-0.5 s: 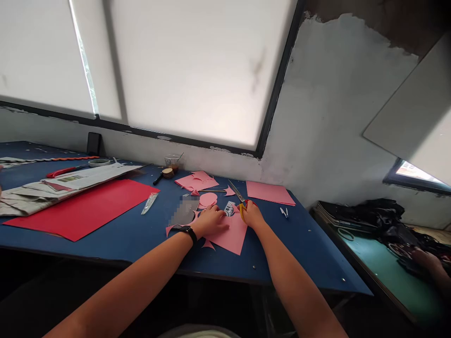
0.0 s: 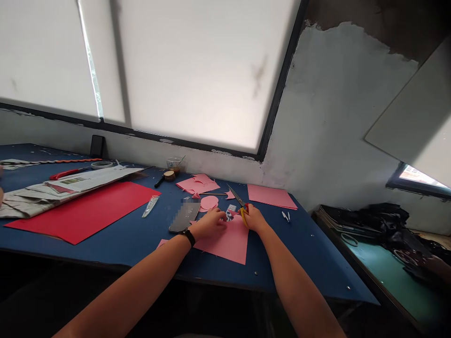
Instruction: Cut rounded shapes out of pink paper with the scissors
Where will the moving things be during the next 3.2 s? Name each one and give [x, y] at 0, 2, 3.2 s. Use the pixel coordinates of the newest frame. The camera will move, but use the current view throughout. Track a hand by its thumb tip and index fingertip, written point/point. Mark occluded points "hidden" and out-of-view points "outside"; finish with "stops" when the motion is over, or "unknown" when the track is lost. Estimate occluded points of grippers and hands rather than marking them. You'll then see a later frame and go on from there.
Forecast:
yellow-handled scissors: [242, 207] [255, 198] [242, 198]
pink paper sheet with traced circles: [225, 240] [230, 211] [221, 208]
left hand: [224, 227]/[224, 225] [226, 208]/[221, 199] unknown
right hand: [240, 211]/[243, 211] [239, 200]/[250, 202] [228, 206]/[238, 205]

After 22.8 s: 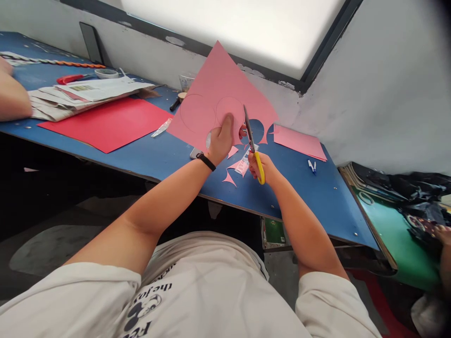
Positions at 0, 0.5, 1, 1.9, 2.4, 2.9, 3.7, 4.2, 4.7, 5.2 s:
left hand: [231, 109]/[241, 128] [229, 107]/[236, 129] [240, 113]/[238, 127] [243, 117]/[239, 129] [243, 119]/[239, 131] [242, 119]/[238, 131] [243, 120]/[238, 130] [240, 122]/[238, 131] stops

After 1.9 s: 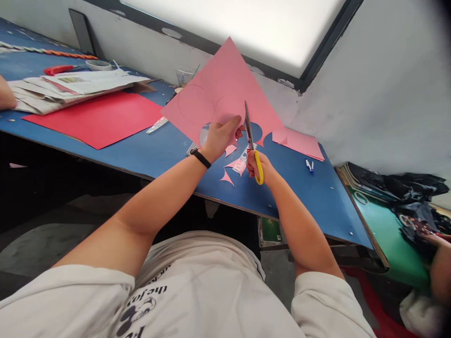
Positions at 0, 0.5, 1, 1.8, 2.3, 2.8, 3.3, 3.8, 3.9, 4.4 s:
left hand: [241, 115]/[237, 128] [241, 117]/[237, 129] [240, 117]/[236, 129] [242, 118]/[236, 128] [238, 120]/[237, 129] stops
right hand: [245, 148]/[250, 163] [245, 147]/[250, 163] [245, 148]/[251, 163] [242, 150]/[251, 163] [241, 151]/[250, 163] [237, 154]/[250, 162] [236, 154]/[249, 163] [234, 156]/[249, 163] [235, 156]/[249, 163] [237, 154]/[249, 162]

